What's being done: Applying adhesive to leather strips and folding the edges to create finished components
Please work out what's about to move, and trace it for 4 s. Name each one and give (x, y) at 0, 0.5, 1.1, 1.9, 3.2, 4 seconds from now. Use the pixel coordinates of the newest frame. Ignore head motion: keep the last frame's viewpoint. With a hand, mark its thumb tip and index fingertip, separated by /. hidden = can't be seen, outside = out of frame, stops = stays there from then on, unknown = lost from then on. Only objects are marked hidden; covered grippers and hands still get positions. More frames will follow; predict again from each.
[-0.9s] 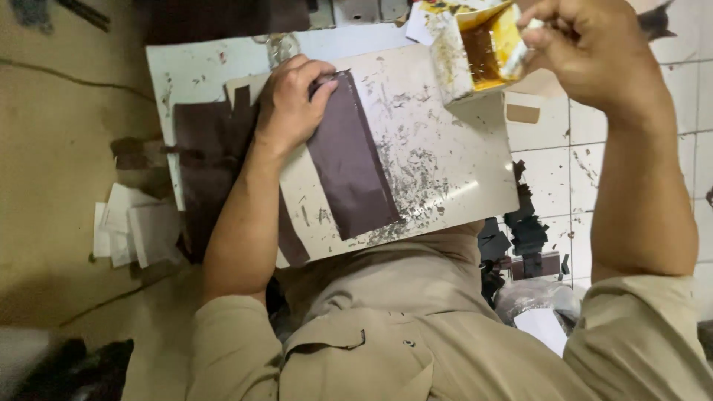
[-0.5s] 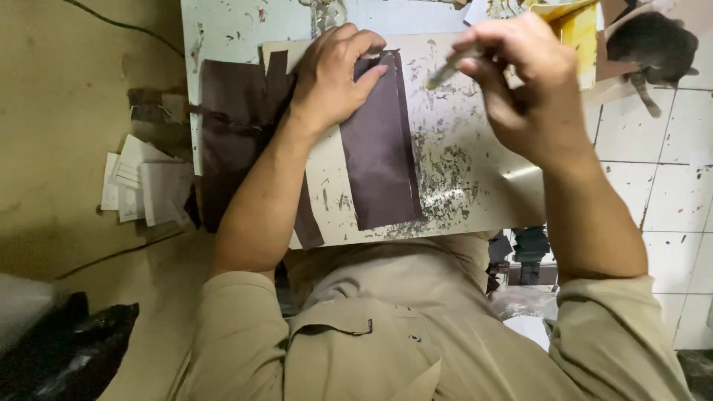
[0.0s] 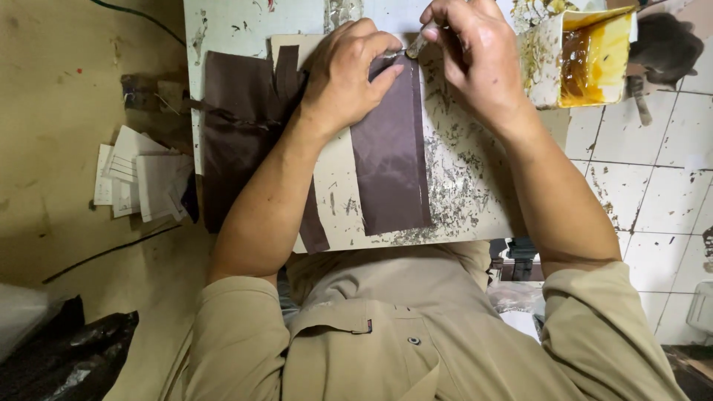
small glue brush: (421, 40) (423, 71) (433, 80) (426, 45) (436, 137) (577, 35)
dark brown lined leather panel: (389, 147) (389, 148) (391, 145) (392, 147) (392, 145) (393, 127)
left hand: (402, 70)/(398, 48) (402, 67)/(397, 54) (400, 68)/(394, 52) (402, 68)/(397, 49) (402, 67)/(397, 57) (396, 35)/(394, 15)
right hand: (436, 28)/(430, 26) (420, 55)/(423, 54) (451, 69)/(443, 67) (435, 33)/(435, 31) (436, 131)/(436, 121) (587, 29)/(577, 27)

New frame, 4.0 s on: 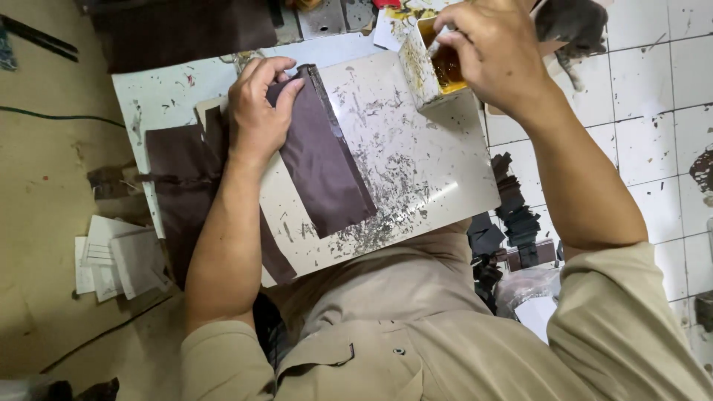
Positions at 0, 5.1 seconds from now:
small glue brush: (439, 40) (378, 206)
left hand: (300, 80)/(291, 65) (314, 90)/(279, 70)
right hand: (444, 33)/(436, 34) (387, 201)/(376, 195)

